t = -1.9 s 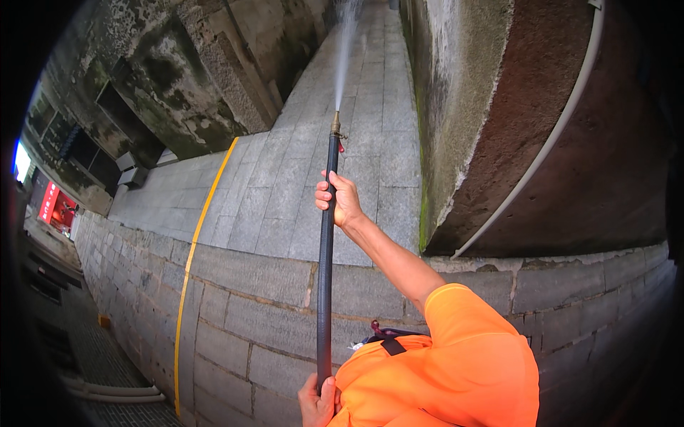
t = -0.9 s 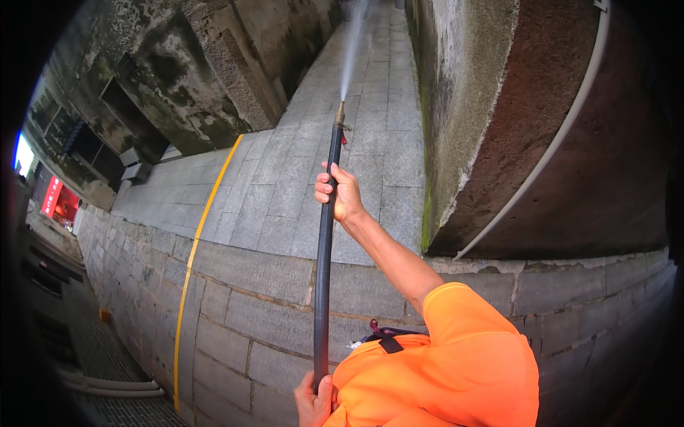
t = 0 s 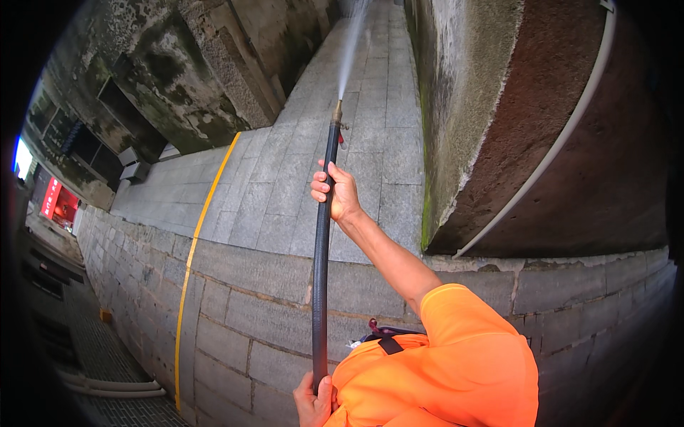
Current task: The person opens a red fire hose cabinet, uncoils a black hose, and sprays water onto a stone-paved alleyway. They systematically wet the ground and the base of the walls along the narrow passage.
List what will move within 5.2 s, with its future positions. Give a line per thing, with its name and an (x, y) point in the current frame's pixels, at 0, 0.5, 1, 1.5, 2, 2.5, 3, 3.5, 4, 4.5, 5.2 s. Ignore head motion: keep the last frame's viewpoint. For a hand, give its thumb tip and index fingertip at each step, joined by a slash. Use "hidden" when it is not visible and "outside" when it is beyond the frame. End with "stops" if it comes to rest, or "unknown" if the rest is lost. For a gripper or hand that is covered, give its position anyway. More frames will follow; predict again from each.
black hose with brass nozzle: (323, 227) (320, 228) (316, 227) (317, 235) (307, 247) (308, 250) (305, 257) (310, 243) (275, 247) (279, 278) (281, 343)
left hand: (327, 376)/(330, 381) (327, 375)/(328, 380) (327, 378)/(328, 382) (326, 380)/(329, 383) (321, 377)/(324, 384) (318, 381)/(322, 386) (318, 382)/(321, 389) (317, 381)/(321, 385) (276, 348)/(287, 353) (290, 390)/(300, 388) outside
right hand: (332, 161)/(323, 162) (329, 162)/(320, 164) (325, 159)/(316, 160) (325, 171)/(317, 173) (311, 189)/(306, 193) (316, 190)/(312, 195) (309, 198)/(306, 202) (316, 180)/(312, 187) (286, 186)/(280, 188) (283, 206)/(274, 200) (279, 262)/(266, 260)

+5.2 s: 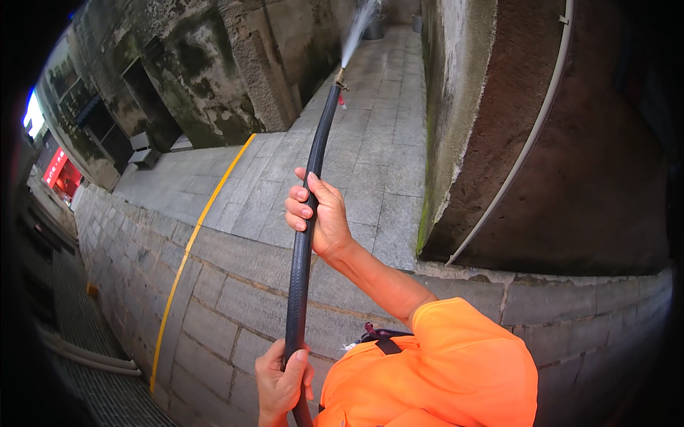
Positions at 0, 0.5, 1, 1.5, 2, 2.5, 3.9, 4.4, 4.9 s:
black hose with brass nozzle: (303, 237) (314, 232) (323, 218) (336, 205) (341, 202) (331, 209) (321, 213) (324, 217) (329, 212)
left hand: (303, 350)/(307, 353) (314, 341)/(316, 346) (323, 325)/(324, 329) (335, 313)/(336, 319) (340, 315)/(340, 322) (332, 320)/(334, 326) (322, 319)/(325, 326) (325, 321)/(328, 327) (328, 324)/(330, 328)

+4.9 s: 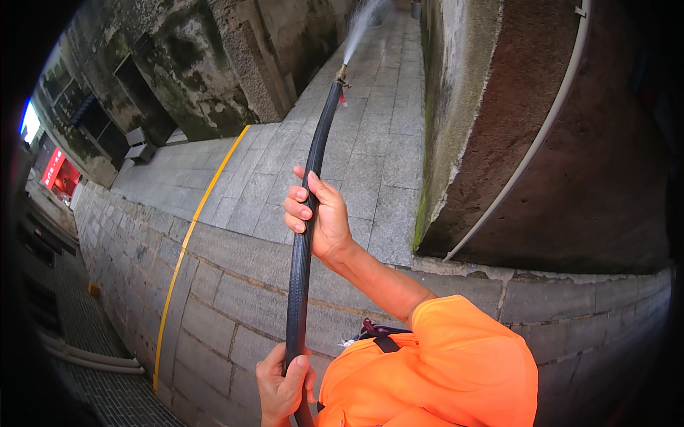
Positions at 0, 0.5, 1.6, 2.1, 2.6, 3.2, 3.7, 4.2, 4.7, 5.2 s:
black hose with brass nozzle: (302, 237) (307, 231) (295, 240) (289, 236) (294, 255) (284, 263) (284, 264) (281, 267) (283, 287) (299, 286)
right hand: (316, 172)/(301, 171) (322, 165)/(303, 160) (307, 177)/(291, 173) (303, 173)/(284, 169) (304, 193)/(291, 193) (288, 206)/(281, 207) (288, 205)/(277, 206) (285, 208)/(275, 208) (284, 234)/(274, 235) (306, 227)/(297, 227)

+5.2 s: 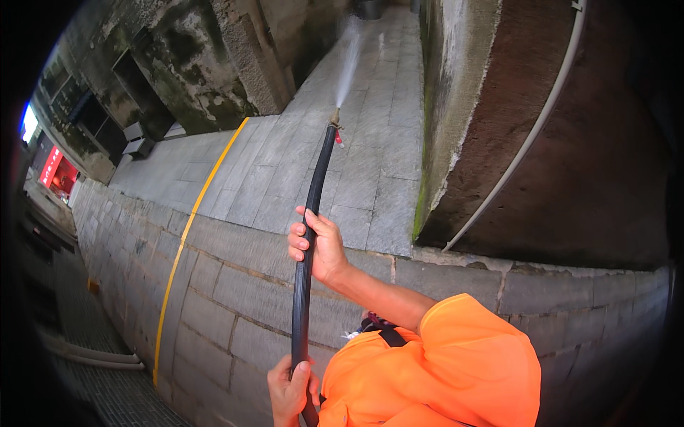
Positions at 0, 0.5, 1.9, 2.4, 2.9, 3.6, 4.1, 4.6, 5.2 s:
black hose with brass nozzle: (303, 267) (304, 220) (303, 228) (303, 229) (304, 230) (305, 224) (296, 239) (327, 250) (309, 232)
left hand: (303, 361)/(311, 364) (298, 308)/(307, 316) (303, 323)/(311, 328) unknown
right hand: (309, 209)/(300, 208) (320, 146)/(315, 151) unknown

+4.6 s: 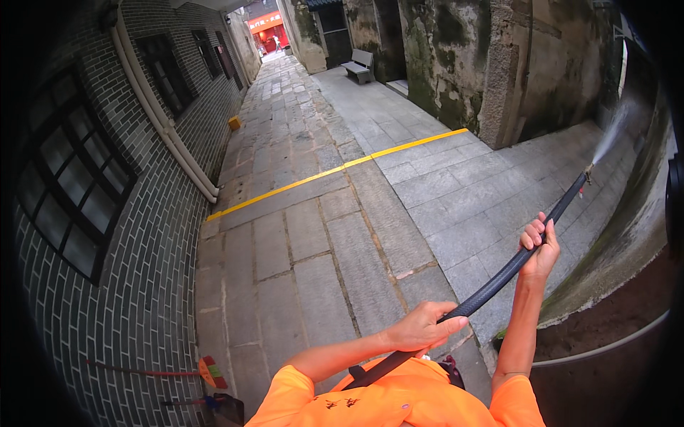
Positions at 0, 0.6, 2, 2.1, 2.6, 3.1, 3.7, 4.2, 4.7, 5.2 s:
black hose with brass nozzle: (501, 279) (505, 257) (481, 265) (487, 262) (491, 265) (490, 265) (467, 275) (463, 266) (461, 263) (462, 260)
left hand: (464, 318)/(453, 330) (444, 310)/(440, 320) (427, 318)/(425, 326) (427, 315)/(425, 324) (425, 317)/(423, 326) (429, 316)/(424, 324) (417, 319)/(414, 328) (414, 314)/(411, 324) (413, 311)/(410, 322) (415, 308)/(412, 318)
right hand: (552, 220)/(544, 213) (542, 218)/(535, 223) (525, 221)/(519, 221) (528, 221)/(521, 221) (533, 227)/(527, 226) (532, 229)/(526, 225) (500, 241)/(495, 240) (495, 231)/(490, 231) (493, 227)/(487, 228) (492, 224)/(487, 224)

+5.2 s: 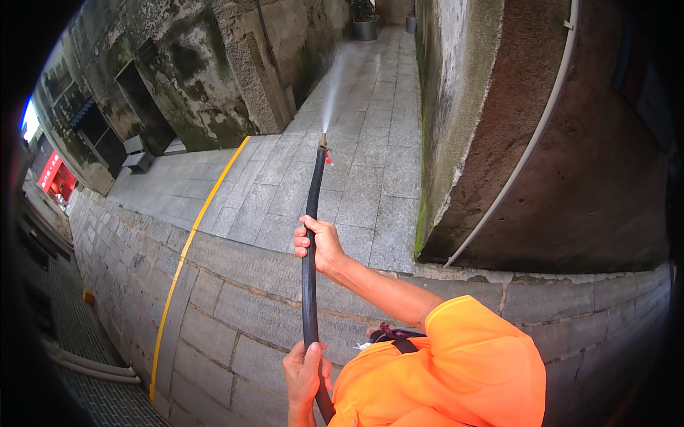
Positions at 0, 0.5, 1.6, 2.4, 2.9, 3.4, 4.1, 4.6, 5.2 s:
black hose with brass nozzle: (308, 271) (310, 268) (319, 268) (318, 276) (314, 280) (313, 279) (306, 273) (309, 282) (328, 277)
right hand: (305, 216)/(302, 220) (307, 213)/(307, 219) (315, 208)/(311, 213) (316, 219)/(317, 226) (311, 221)/(307, 225) (310, 222)/(306, 225) (303, 216)/(301, 222) (308, 226)/(304, 229) (328, 223)/(324, 226)

